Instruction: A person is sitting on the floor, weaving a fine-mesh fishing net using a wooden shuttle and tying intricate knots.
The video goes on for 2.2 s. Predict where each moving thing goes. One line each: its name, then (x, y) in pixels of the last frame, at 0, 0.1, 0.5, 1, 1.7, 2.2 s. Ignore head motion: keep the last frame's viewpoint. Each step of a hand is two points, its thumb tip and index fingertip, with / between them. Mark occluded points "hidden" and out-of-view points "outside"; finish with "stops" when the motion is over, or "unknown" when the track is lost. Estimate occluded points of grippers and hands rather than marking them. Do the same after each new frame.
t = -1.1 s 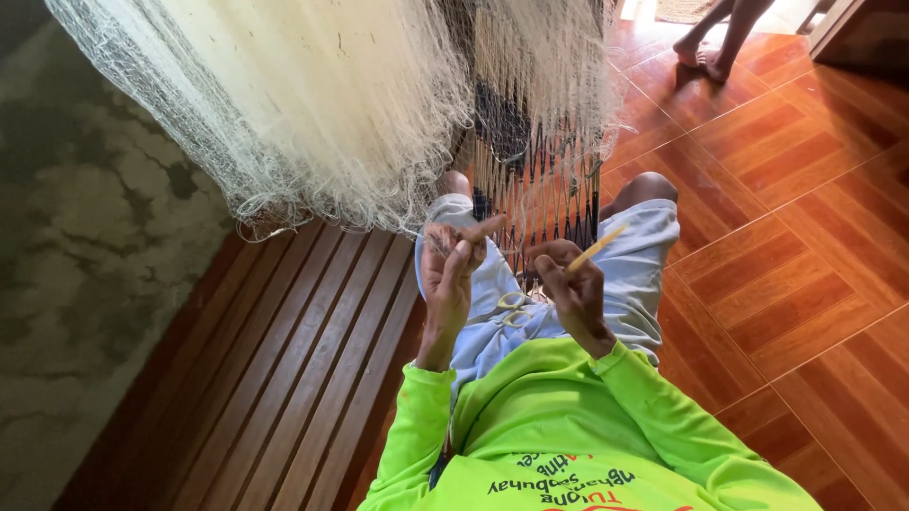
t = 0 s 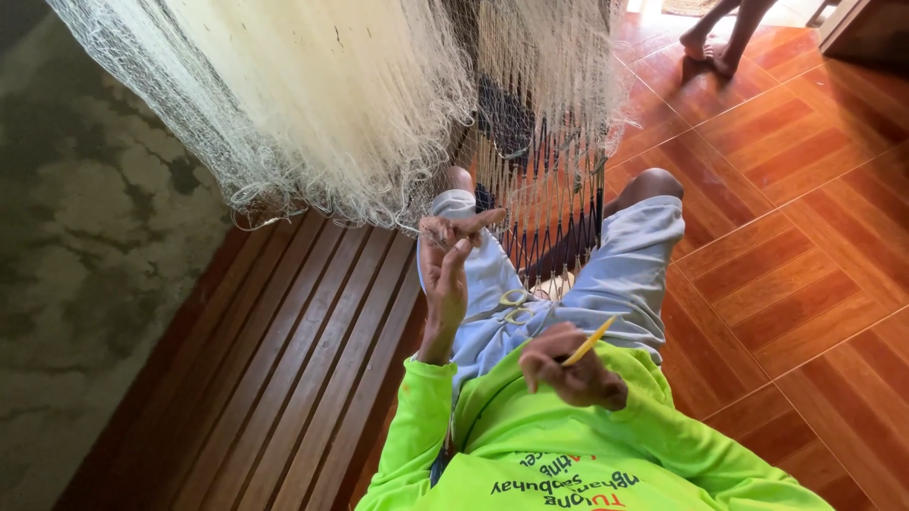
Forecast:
yellow wooden netting shuttle: (582, 349) (560, 359) (529, 396) (656, 331) (705, 163) (563, 189)
left hand: (475, 232)/(463, 229) (477, 233)/(466, 227) (481, 238)/(450, 236) (473, 220)/(444, 238) (461, 224)/(452, 235) (461, 224)/(455, 243)
right hand: (532, 364)/(536, 389) (507, 377)/(519, 403) (491, 433)/(526, 453) (597, 310)/(579, 327) (662, 151)/(609, 177) (544, 187)/(520, 179)

